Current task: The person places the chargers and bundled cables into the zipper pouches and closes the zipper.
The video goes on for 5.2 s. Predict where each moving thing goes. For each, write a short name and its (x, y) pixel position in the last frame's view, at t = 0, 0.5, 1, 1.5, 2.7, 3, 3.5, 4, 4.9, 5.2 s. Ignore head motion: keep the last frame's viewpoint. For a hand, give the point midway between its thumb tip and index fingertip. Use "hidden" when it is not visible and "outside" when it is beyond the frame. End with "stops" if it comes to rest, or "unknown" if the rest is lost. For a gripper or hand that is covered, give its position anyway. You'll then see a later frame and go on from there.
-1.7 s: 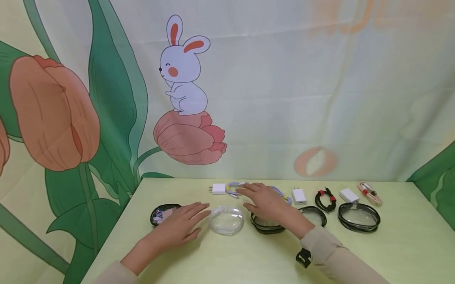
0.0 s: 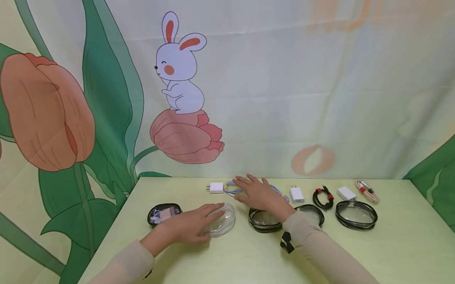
lavender cable with yellow tie: (233, 188) (233, 188) (233, 188) (233, 188) (236, 186) (237, 184) (238, 182) (237, 182) (238, 192) (233, 206)
left hand: (215, 213) (222, 213) (222, 214) (222, 206) (219, 208) stops
right hand: (228, 183) (226, 182) (227, 182) (229, 183) (229, 182) (229, 179) (229, 178) (228, 179) (229, 187) (226, 200)

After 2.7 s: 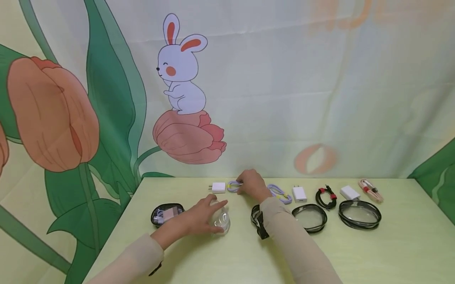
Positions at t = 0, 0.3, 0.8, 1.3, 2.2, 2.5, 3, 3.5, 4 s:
lavender cable with yellow tie: (238, 186) (239, 183) (240, 181) (238, 182) (240, 191) (234, 205) (230, 212) (229, 211) (224, 214)
right hand: (231, 182) (231, 179) (231, 178) (231, 178) (231, 187) (228, 200) (229, 205) (222, 204) (218, 200)

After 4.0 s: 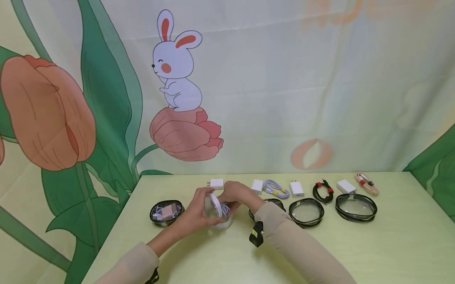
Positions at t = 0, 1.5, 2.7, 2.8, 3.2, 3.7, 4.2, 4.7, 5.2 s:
lavender cable with yellow tie: (223, 210) (216, 215) stops
right hand: (216, 196) (217, 210) (215, 206) (214, 201) (216, 185) (216, 179) (213, 181) (213, 179) (215, 176)

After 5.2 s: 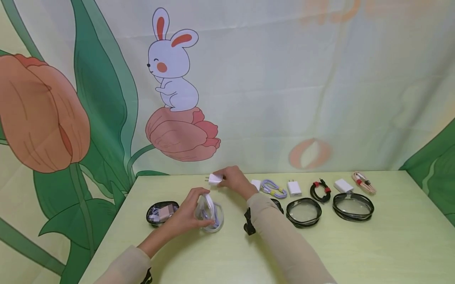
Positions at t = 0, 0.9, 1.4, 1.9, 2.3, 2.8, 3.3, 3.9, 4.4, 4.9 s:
white wall charger: (215, 179) (218, 187) (217, 199) (211, 205) (208, 211) (210, 211) (212, 212) (209, 207) stops
left hand: (208, 200) (209, 200) (208, 200) (208, 200) (210, 201) (214, 206) (213, 212) (205, 206) stops
right hand: (212, 176) (213, 183) (213, 195) (210, 200) (213, 207) (218, 193) (220, 186) (218, 204) (215, 209) (217, 204)

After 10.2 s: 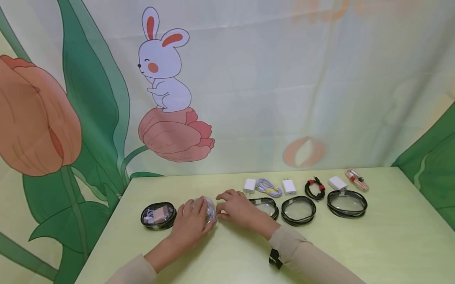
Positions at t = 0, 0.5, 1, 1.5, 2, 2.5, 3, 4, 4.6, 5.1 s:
lavender cable with yellow tie: (210, 212) (207, 211) (204, 214) (202, 214) (198, 213) (194, 213) stops
black-trimmed clear zipper pouch: (261, 210) (261, 210) (261, 210) (261, 210) (261, 210) (261, 210) (260, 211) (255, 212) (250, 214) (250, 214)
left hand: (208, 202) (203, 207) (202, 207) (201, 207) (211, 204) (235, 204) (250, 205) (253, 208) stops
right hand: (214, 206) (219, 198) (224, 194) (235, 186) (247, 182) (254, 182) (259, 184) (262, 183) (256, 182) (254, 181)

